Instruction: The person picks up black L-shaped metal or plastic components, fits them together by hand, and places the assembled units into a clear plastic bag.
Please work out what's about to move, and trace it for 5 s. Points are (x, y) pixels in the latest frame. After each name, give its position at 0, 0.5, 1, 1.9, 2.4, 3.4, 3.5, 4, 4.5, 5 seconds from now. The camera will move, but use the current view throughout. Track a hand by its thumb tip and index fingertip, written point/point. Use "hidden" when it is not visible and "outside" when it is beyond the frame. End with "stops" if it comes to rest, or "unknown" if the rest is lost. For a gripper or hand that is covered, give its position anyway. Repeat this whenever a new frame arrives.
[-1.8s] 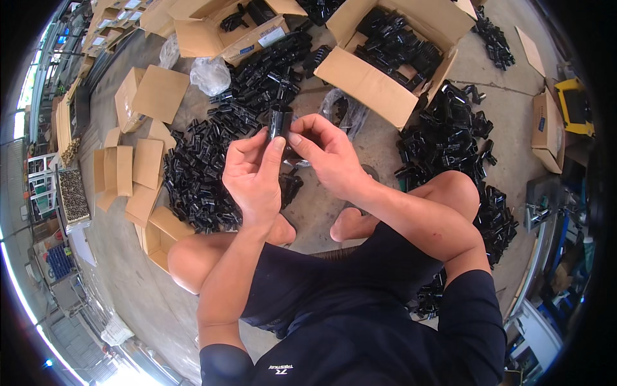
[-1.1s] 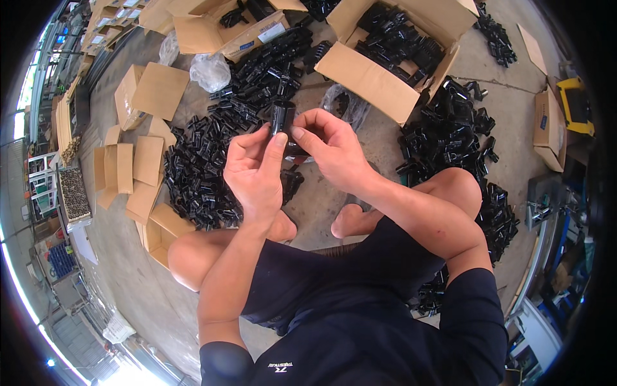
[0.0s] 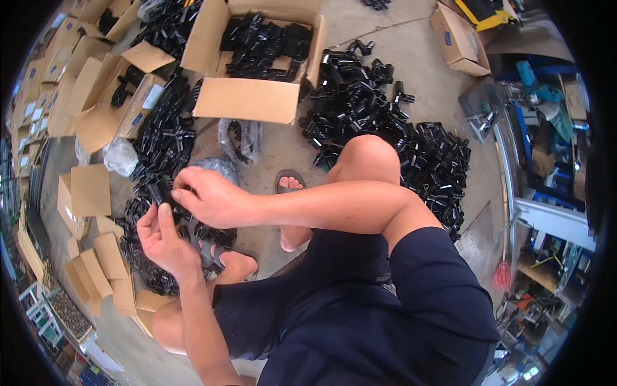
black L-shaped pipe joint assembly: (161, 193) (209, 154) hidden hidden hidden hidden hidden hidden hidden hidden
black L-shaped joint half: hidden hidden hidden hidden hidden (167, 202) (170, 193) (178, 193) (188, 178) (190, 175)
black L-shaped joint half: hidden hidden hidden hidden hidden (217, 108) (215, 109) (185, 160) (191, 174) (193, 176)
left hand: (162, 209)/(157, 205) (159, 200)/(156, 188) (146, 223)/(158, 210) (106, 286)/(110, 270) (175, 227)/(173, 224) (165, 201)/(169, 196) (167, 192)/(173, 188) (167, 190)/(177, 177) (181, 180)/(185, 169) (183, 178)/(188, 171)
right hand: (177, 194)/(181, 191) (228, 161)/(228, 153) (361, 96)/(370, 97) (351, 52)/(341, 53) (262, 108)/(266, 104) (215, 106)/(221, 112) (217, 116)/(222, 119) (192, 147)/(190, 145) (190, 162)/(188, 152) (190, 162)/(189, 155)

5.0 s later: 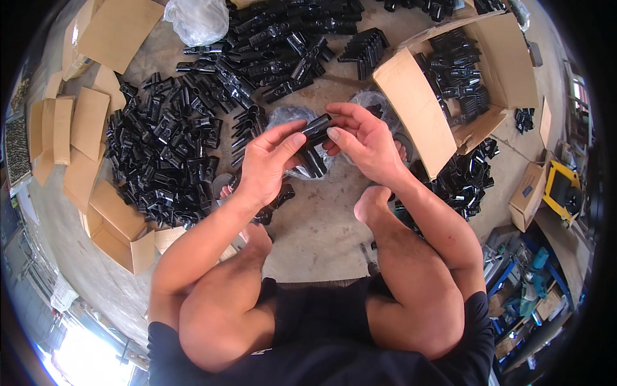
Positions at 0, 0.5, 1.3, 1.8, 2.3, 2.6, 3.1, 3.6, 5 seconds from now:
black L-shaped joint half: (310, 138) (317, 145) (294, 129) (261, 115) (275, 120) (284, 124) (300, 123) (314, 129) (291, 116)
black L-shaped joint half: (315, 144) (321, 148) (297, 132) (265, 119) (278, 125) (288, 129) (302, 126) hidden (295, 119)
left hand: (300, 136)/(305, 124) (309, 145)/(310, 132) (287, 130)/(285, 111) (251, 112)/(248, 93) (265, 121)/(261, 98) (277, 123)/(269, 94) (299, 136)/(284, 92) (306, 142)/(306, 108) (271, 115)/(275, 98)
right hand: (333, 131)/(328, 111) (333, 131)/(325, 118) (356, 126)/(358, 128) (287, 158)/(289, 155) (273, 164)/(273, 164) (309, 158)/(299, 151) (356, 118)/(352, 107) (335, 139)/(326, 127) (334, 123)/(331, 96)

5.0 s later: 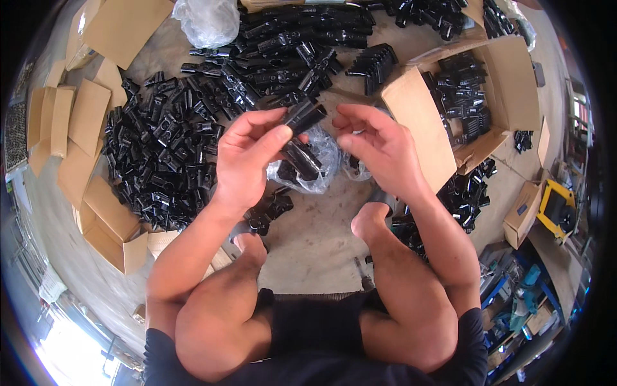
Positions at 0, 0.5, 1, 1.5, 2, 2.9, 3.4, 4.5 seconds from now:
black L-shaped joint half: (300, 130) (291, 134) (302, 145) (274, 112) hidden (361, 314) (366, 238) (385, 253)
black L-shaped joint half: (304, 134) (294, 138) (305, 149) (280, 117) hidden (369, 313) (373, 242) (391, 256)
left hand: (280, 128)/(284, 110) (275, 129)/(283, 122) (287, 138)/(294, 132) (250, 107)/(258, 99) unknown
right hand: (343, 141)/(341, 112) (368, 152)/(367, 147) (360, 154)/(360, 150) (371, 142)/(370, 139) unknown

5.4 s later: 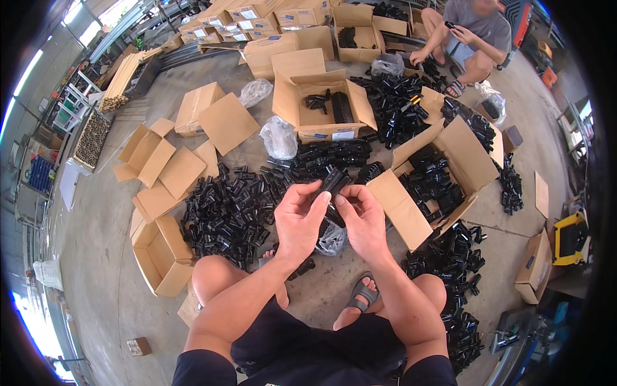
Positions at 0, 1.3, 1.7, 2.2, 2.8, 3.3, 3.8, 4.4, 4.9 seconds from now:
black L-shaped joint half: (334, 188) (337, 187) (339, 189) (340, 190) (343, 190) (343, 190) (329, 183) (323, 184) (342, 207)
black L-shaped joint half: (336, 191) (340, 190) (342, 192) (343, 193) (346, 192) (346, 193) (333, 186) (327, 187) (343, 210)
left hand: (325, 196)/(321, 184) (331, 197)/(327, 185) (332, 197)/(328, 184) (333, 197)/(329, 184) (333, 197)/(331, 185) (334, 197)/(331, 185) (319, 186)/(317, 175) (311, 179)/(314, 174) (340, 218)/(340, 191)
right hand: (340, 196)/(339, 195) (344, 199)/(344, 199) (345, 199)/(345, 200) (345, 201)/(346, 200) (346, 200)/(348, 200) (348, 199)/(349, 200) (342, 205)/(340, 200) (330, 233)/(329, 194) (351, 211)/(347, 195)

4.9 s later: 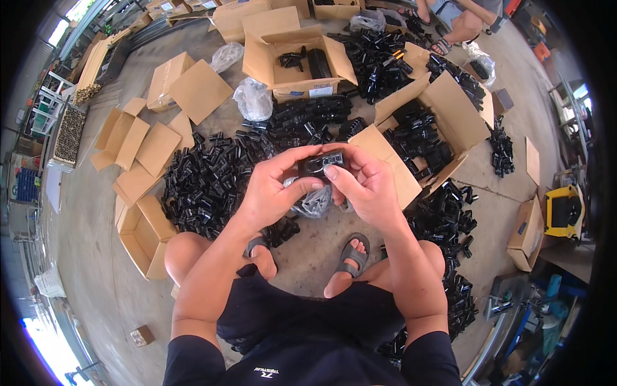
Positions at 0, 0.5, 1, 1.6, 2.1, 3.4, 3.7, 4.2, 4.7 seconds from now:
black L-shaped joint half: (318, 165) (321, 165) (323, 167) (319, 165) (315, 166) (249, 144) (263, 157) (304, 188) (307, 187)
black L-shaped joint half: (320, 169) (324, 169) (325, 171) (321, 169) (317, 170) (251, 147) (266, 160) (306, 191) (309, 190)
small black bolt: hidden hidden hidden hidden hidden hidden (317, 156) (338, 158) hidden
left hand: (317, 178)/(315, 147) (311, 179)/(312, 156) (318, 183)/(319, 158) (314, 174)/(317, 160) (312, 174)/(313, 162) (252, 156)/(241, 136) (263, 170)/(256, 150) (301, 199)/(297, 177) (310, 196)/(307, 175)
right hand: (329, 170)/(323, 151) (327, 171)/(325, 149) (329, 170)/(325, 151) (333, 159)/(327, 148) (336, 153)/(326, 147) (305, 189)/(304, 185) (326, 157)/(324, 151) (346, 162)/(338, 155) (323, 188)/(321, 181)

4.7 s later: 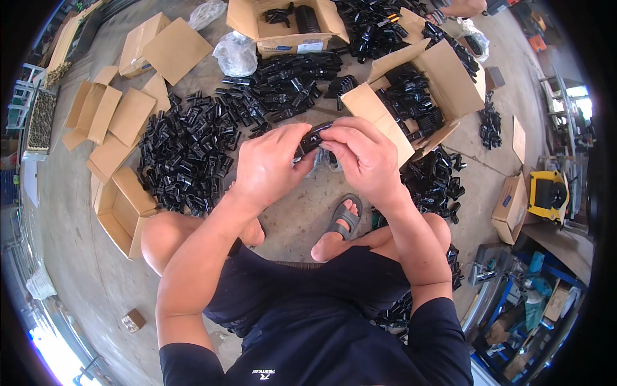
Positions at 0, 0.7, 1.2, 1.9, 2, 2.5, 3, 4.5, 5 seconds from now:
black L-shaped joint half: (310, 141) (307, 148) (320, 134) (325, 136) (322, 135) (296, 113) (297, 107) (314, 119) (317, 119)
black L-shaped joint half: (312, 145) (318, 141) (322, 138) (326, 140) (324, 139) (300, 116) (301, 109) (315, 124) (319, 123)
left hand: (311, 153)/(310, 128) (310, 156)/(308, 130) (316, 151)/(316, 127) (317, 145)/(316, 127) (316, 143)/(316, 127) (287, 107)/(286, 99) (281, 109)/(280, 98) (303, 118)/(301, 111) (309, 118)/(306, 110)
right hand: (330, 143)/(329, 134) (325, 150)/(320, 134) (331, 142)/(327, 115) (330, 137)/(327, 117) (332, 132)/(326, 117) (342, 146)/(343, 145) (335, 151)/(335, 150) (324, 123)/(320, 126) (329, 122)/(323, 125)

